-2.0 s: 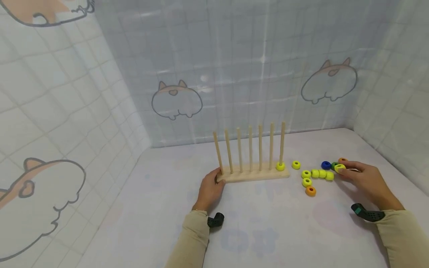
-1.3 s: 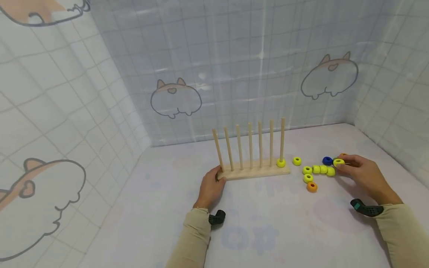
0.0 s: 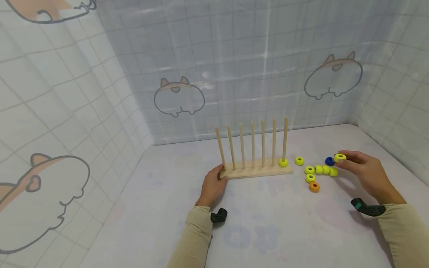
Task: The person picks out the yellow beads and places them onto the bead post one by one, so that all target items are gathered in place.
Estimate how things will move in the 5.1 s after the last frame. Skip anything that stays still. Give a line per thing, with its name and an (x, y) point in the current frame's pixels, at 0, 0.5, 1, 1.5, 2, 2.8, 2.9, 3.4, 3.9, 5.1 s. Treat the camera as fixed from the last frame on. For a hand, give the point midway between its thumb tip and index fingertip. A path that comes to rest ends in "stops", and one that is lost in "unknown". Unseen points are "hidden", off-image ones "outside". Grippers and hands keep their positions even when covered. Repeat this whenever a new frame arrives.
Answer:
yellow bead: (340, 158) (332, 156) (322, 154) (313, 152) (306, 150) (295, 147) (295, 147) (292, 146) (293, 144) (293, 133)
right hand: (335, 157) (327, 155) (318, 152) (308, 149) (301, 148) (292, 145) (290, 145) (288, 144) (288, 143) (288, 132)

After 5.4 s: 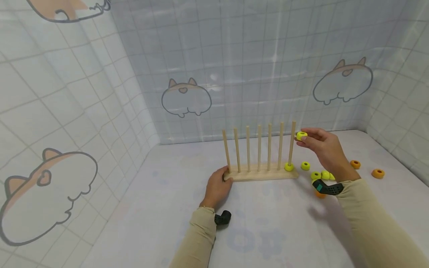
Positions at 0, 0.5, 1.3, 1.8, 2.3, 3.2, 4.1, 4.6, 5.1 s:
yellow bead: (302, 136) (301, 133) (302, 129) (302, 127) (301, 126) (303, 118) (298, 118) (296, 118) (295, 122)
right hand: (297, 134) (296, 132) (297, 128) (297, 126) (297, 125) (297, 118) (292, 116) stops

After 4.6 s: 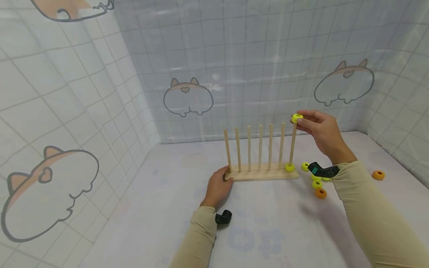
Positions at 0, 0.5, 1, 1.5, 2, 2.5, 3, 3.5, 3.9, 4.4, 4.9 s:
yellow bead: (297, 118) (296, 122) (290, 163) stops
right hand: (292, 116) (292, 117) (295, 119) (305, 135) (311, 144) (321, 152) (330, 158) (339, 162) (341, 166) (341, 170) (339, 173)

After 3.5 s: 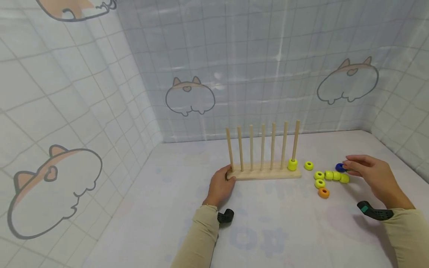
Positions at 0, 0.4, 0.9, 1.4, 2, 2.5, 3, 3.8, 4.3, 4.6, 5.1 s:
yellow bead: (345, 179) (345, 179) (345, 179) (345, 179) (344, 178) (344, 177) (346, 175) (348, 170) (349, 167) (349, 164) (346, 163)
right hand: (342, 161) (344, 165) (344, 169) (342, 172) (338, 177) (339, 177) (341, 174) (342, 168) (344, 164) (344, 162) (340, 161)

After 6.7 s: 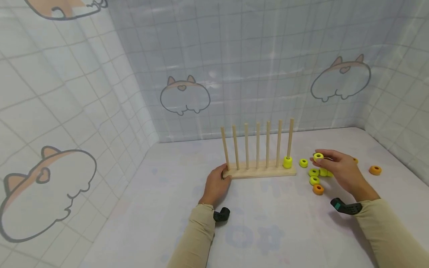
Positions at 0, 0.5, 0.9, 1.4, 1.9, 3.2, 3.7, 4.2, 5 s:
yellow bead: (318, 157) (310, 154) (306, 150) (303, 144) (301, 141) (300, 129) (300, 124) (300, 120) (298, 118)
right hand: (313, 155) (305, 151) (302, 148) (297, 142) (295, 139) (296, 127) (296, 122) (295, 119) (294, 115)

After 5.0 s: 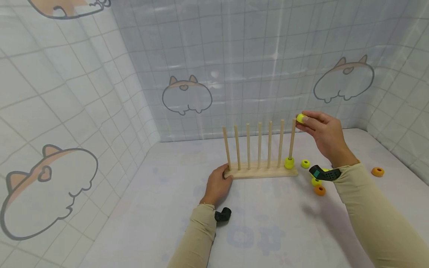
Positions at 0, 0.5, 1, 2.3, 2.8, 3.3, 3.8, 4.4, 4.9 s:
yellow bead: (301, 118) (301, 117) (300, 116) (297, 115) (296, 116) (295, 117) (295, 117) (295, 119) (293, 128)

